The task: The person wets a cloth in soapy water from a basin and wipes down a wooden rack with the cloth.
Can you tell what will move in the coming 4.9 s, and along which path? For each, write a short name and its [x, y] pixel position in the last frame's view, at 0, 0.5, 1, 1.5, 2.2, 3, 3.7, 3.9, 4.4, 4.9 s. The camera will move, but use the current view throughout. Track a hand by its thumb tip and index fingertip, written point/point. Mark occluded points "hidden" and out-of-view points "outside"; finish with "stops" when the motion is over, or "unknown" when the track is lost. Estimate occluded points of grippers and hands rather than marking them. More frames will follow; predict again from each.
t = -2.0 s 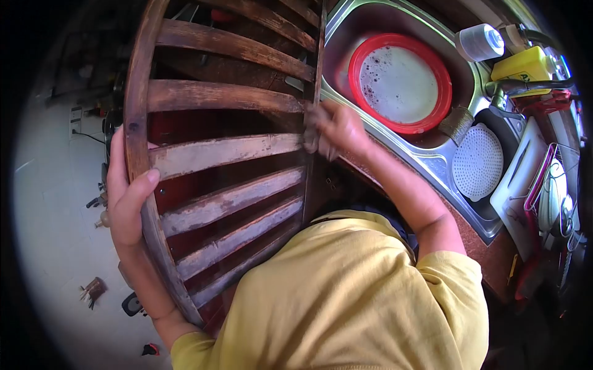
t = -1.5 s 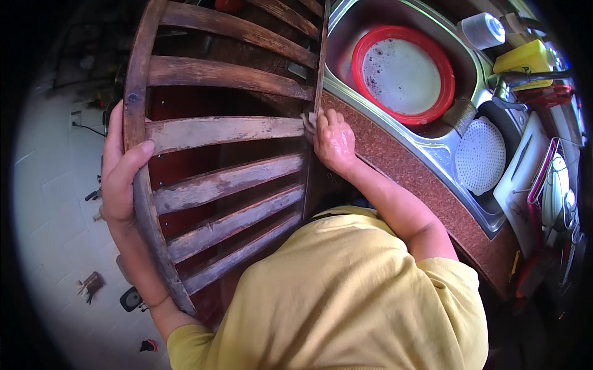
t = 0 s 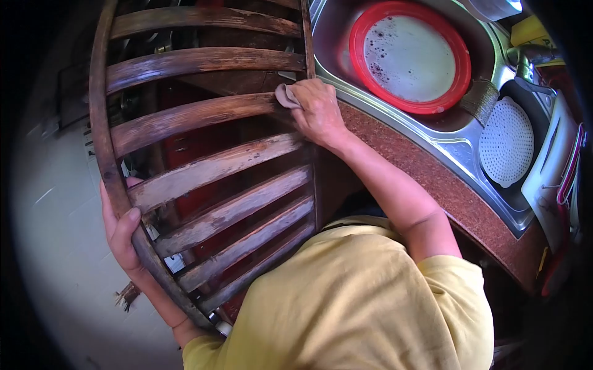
wooden slatted rack: [208, 111] [202, 114] [210, 113] [196, 116] [199, 116] [188, 124] [187, 132] [192, 131] [195, 125] [181, 136]
grey-brown cloth: [287, 96] [278, 85] [311, 96] [279, 114] [285, 93] [296, 102] [297, 131] [209, 159] [287, 141] [145, 220]
left hand: [130, 213]/[119, 168] [132, 212]/[119, 166] [131, 213]/[117, 166] [129, 212]/[118, 161] [119, 200]/[116, 163] [114, 194]/[118, 158] [109, 196]/[123, 160] [103, 202]/[123, 165] [101, 197]/[117, 158] [82, 210]/[113, 162]
right hand: [295, 107]/[289, 91] [280, 92]/[282, 82] [304, 86]/[306, 84] [276, 119]/[275, 103] [292, 98]/[291, 90] [298, 98]/[296, 85] [298, 133]/[295, 125] [215, 162]/[200, 151] [288, 142]/[286, 134] [155, 224]/[137, 211]

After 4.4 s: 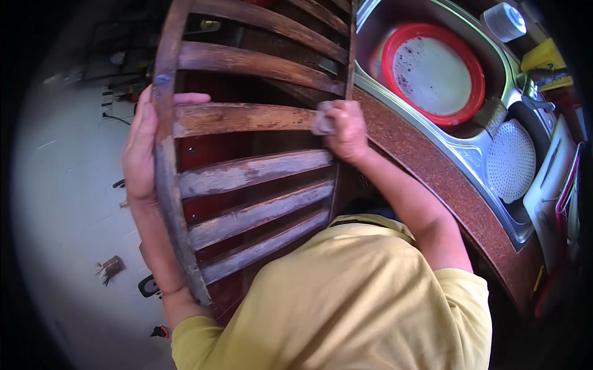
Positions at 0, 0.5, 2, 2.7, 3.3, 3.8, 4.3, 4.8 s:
wooden slatted rack: [267, 65] [256, 66] [230, 64] [246, 66] [263, 68] [268, 71] [270, 67] [270, 66]
grey-brown cloth: [323, 119] [183, 138] [298, 107] [300, 114] [425, 77] [422, 83] [420, 76] [437, 78]
left hand: [145, 100]/[174, 74] [114, 109]/[170, 75] [149, 101]/[173, 78] [147, 103]/[172, 82] [152, 113]/[170, 90] [153, 110]/[167, 94] [155, 102]/[170, 91] [158, 102]/[169, 87]
right hand: [322, 123]/[326, 111] [189, 149]/[182, 121] [296, 116]/[289, 99] [300, 119]/[295, 99] [429, 67]/[438, 67] [424, 90]/[421, 86] [423, 73]/[421, 67] [431, 72]/[445, 70]

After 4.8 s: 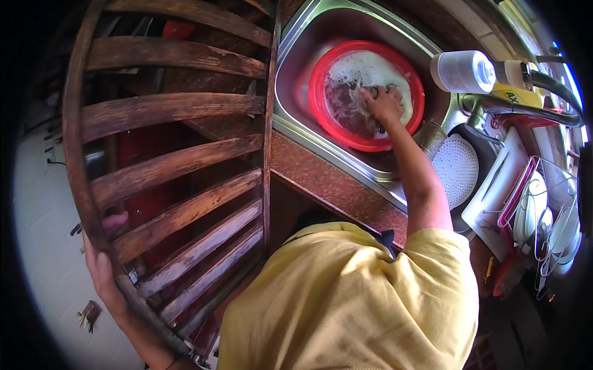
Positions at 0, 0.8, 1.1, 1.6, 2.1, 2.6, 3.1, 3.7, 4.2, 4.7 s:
wooden slatted rack: [181, 162] [174, 166] [174, 166] [177, 164] [182, 164] [177, 174] [175, 214] [191, 208] [186, 212] [169, 232]
grey-brown cloth: [371, 98] [348, 121] [340, 124] [344, 134] [343, 129] [344, 131] [123, 257] [135, 272] [271, 140] [268, 156]
left hand: [101, 255]/[98, 207] [102, 256]/[101, 211] [101, 256]/[102, 212] [100, 252]/[101, 210] [99, 256]/[102, 210] [98, 252]/[103, 212] [90, 254]/[104, 224] [91, 248]/[107, 233] [111, 261]/[113, 227] [110, 263]/[111, 236]
right hand: [364, 93]/[380, 88] [331, 128]/[338, 121] [333, 123]/[341, 124] [341, 142]/[337, 138] [326, 133]/[331, 134] [335, 132]/[343, 125] [125, 265]/[116, 247] [131, 279]/[124, 270] [264, 133]/[277, 125] [269, 149]/[264, 141]

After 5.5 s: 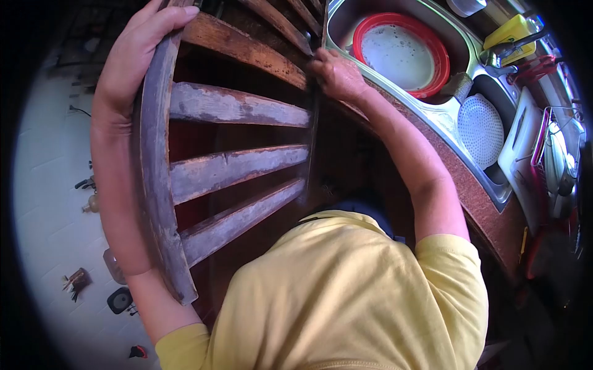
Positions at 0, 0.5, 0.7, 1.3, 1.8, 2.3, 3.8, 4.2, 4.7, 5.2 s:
wooden slatted rack: [269, 23] [276, 28] [278, 33] [251, 19] [274, 24] [263, 19] [265, 12] [264, 18] [271, 22] [258, 9]
grey-brown cloth: [317, 70] [317, 113] [308, 106] [308, 99] [325, 114] [305, 116] [154, 83] [307, 112] [281, 111] [135, 115]
left hand: [179, 9]/[198, 3] [173, 11]/[193, 0] [173, 12]/[194, 4] outside [180, 6]/[200, 0] [187, 1]/[201, 3] [148, 8]/[182, 4] [167, 23]/[187, 11] [165, 18]/[191, 8] [140, 9]/[191, 4]
right hand: [322, 79]/[308, 66] [321, 124]/[309, 107] [314, 114]/[299, 102] [320, 110]/[308, 105] [333, 129]/[319, 116] [302, 132]/[299, 101] [157, 123]/[144, 97] [299, 128]/[301, 120] [271, 133]/[276, 113] [134, 124]/[128, 113]

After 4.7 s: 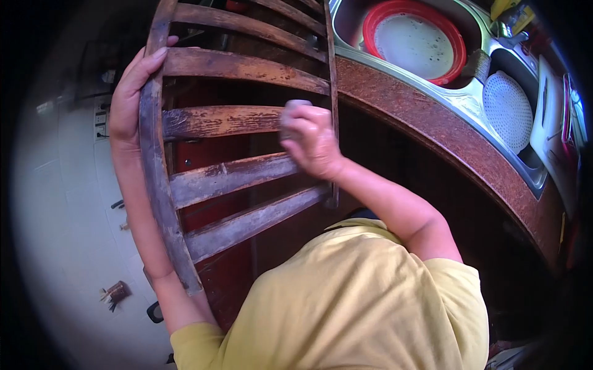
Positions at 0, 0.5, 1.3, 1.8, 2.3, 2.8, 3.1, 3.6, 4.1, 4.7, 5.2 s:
wooden slatted rack: [259, 32] [239, 23] [237, 24] [228, 31] [211, 28] [226, 35] [228, 40] [244, 54] [247, 77] [245, 116] [246, 118]
grey-brown cloth: [293, 118] [139, 143] [145, 48] [174, 127] [277, 36] [154, 108] [318, 116] [214, 169] [157, 202] [320, 136] [327, 150]
left hand: [155, 52]/[180, 36] [131, 48]/[177, 33] [135, 51]/[161, 30] [139, 52]/[179, 45] [141, 42]/[172, 33] [151, 39]/[178, 30] [148, 48]/[175, 34] [158, 52]/[173, 45] [154, 59]/[168, 51] [159, 54]/[173, 46] [167, 47]/[182, 41]
right hand: [287, 141]/[286, 121] [141, 150]/[131, 143] [137, 43]/[139, 33] [181, 133]/[176, 119] [275, 32]/[274, 20] [165, 127]/[149, 110] [322, 118]/[318, 107] [230, 183]/[209, 181] [171, 208]/[152, 192] [321, 126]/[322, 119] [327, 135]/[331, 128]

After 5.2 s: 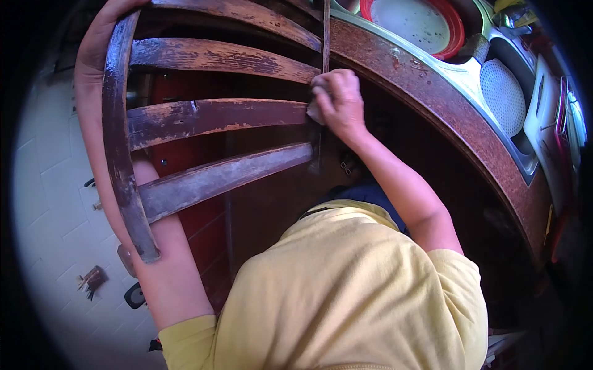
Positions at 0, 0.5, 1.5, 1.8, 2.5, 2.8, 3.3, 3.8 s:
wooden slatted rack: [232, 57] [235, 55] [196, 93] [201, 84] [179, 102] [210, 96] [203, 120] [208, 131]
grey-brown cloth: [317, 106] [322, 76] [294, 152] [170, 198] [221, 170] [171, 189] [313, 147] [315, 143]
left hand: outside outside [124, 160]/[135, 138] [131, 166]/[140, 144] [125, 176]/[135, 156] [138, 148]/[148, 132] [138, 129]/[150, 113] [138, 106]/[153, 92]
right hand: [319, 90]/[323, 82] [328, 63]/[332, 57] [299, 154]/[294, 142] [191, 221]/[171, 207] [234, 209]/[222, 210] [197, 228]/[180, 225] [324, 158]/[315, 147] [322, 146]/[312, 139]

